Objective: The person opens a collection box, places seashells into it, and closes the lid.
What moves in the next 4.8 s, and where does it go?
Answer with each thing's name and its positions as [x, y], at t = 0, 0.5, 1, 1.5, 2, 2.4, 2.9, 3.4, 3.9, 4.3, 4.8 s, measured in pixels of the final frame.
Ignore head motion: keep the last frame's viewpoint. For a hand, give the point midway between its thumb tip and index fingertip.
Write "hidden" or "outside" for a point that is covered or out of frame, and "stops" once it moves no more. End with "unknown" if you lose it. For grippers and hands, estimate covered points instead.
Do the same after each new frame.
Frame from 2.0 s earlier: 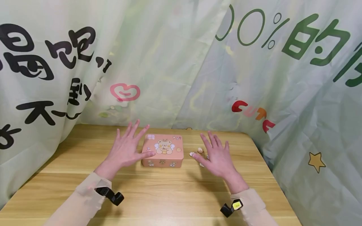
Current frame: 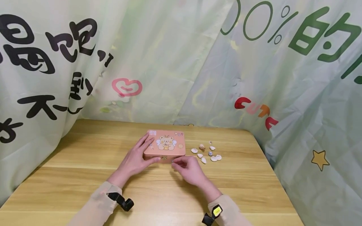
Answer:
right hand: [174, 165] [169, 164] [168, 165] [167, 163] [167, 162] [167, 159] [168, 156] [175, 154] [191, 146] [188, 141] [187, 140]

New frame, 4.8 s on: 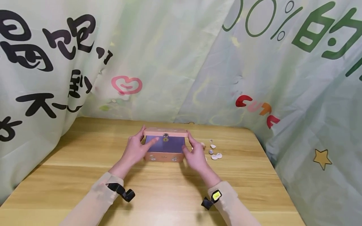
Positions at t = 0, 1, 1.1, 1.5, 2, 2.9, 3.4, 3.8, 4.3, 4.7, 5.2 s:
left hand: [153, 131] [155, 124] [155, 123] [155, 121] [156, 119] [155, 120] [155, 121] stops
right hand: [187, 138] [186, 126] [186, 124] [185, 122] [184, 121] [184, 121] [182, 122] [181, 123] [181, 125] [182, 126] [185, 126]

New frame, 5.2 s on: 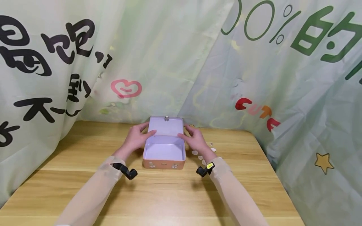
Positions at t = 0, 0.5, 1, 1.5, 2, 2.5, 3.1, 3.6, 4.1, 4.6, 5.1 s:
white oval seashell: [195, 153] [195, 153] [195, 153] [195, 153] [195, 153] [195, 152] [195, 152] [192, 144] [182, 142] [171, 143] [165, 145]
left hand: [155, 126] [152, 133] [154, 146] [156, 150] stops
right hand: [185, 129] [192, 132] [200, 142] [205, 152] [202, 154] [197, 154] [196, 153] [194, 146] [183, 144] [172, 146] [166, 148]

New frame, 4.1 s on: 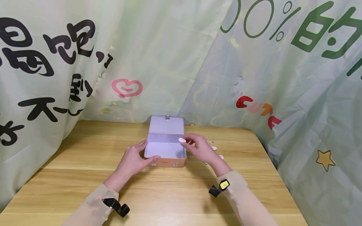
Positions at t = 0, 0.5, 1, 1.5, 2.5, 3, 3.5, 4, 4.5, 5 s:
white oval seashell: [182, 140] [171, 141] [166, 143] [162, 157] stops
brown and white conch shell: [201, 145] [201, 145] [201, 145] [201, 145] [201, 145] [201, 145] [201, 144] [200, 144] [200, 142] [194, 136]
right hand: [183, 142] [173, 144] [167, 146] [167, 145] [186, 140] [197, 141] [203, 144] [201, 145] [202, 143] [195, 139]

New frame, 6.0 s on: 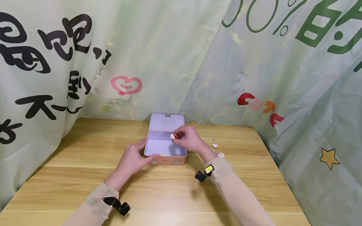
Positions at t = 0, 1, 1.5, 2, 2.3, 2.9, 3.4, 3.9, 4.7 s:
brown and white conch shell: [174, 136] [157, 152] stops
small white seashell: [203, 153] [203, 153] [203, 153] [203, 153] [203, 153] [203, 153] [202, 150] [198, 144] [180, 137]
right hand: [174, 139] [172, 140] [187, 138] [200, 146] [202, 149] [204, 155] [203, 152] [198, 146] [180, 139]

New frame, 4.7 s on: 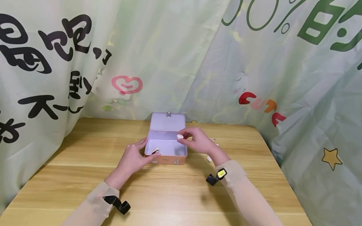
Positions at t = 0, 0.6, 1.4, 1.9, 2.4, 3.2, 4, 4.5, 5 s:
small white seashell: [180, 136] [173, 139] hidden hidden hidden hidden hidden hidden hidden
white teardrop seashell: [217, 145] [217, 145] [217, 145] [217, 145] [217, 145] [217, 144] [201, 136] [185, 136] [172, 140]
right hand: [180, 139] [174, 142] [178, 140] [201, 137] [214, 139] [218, 146] [201, 138] [186, 139] [174, 144]

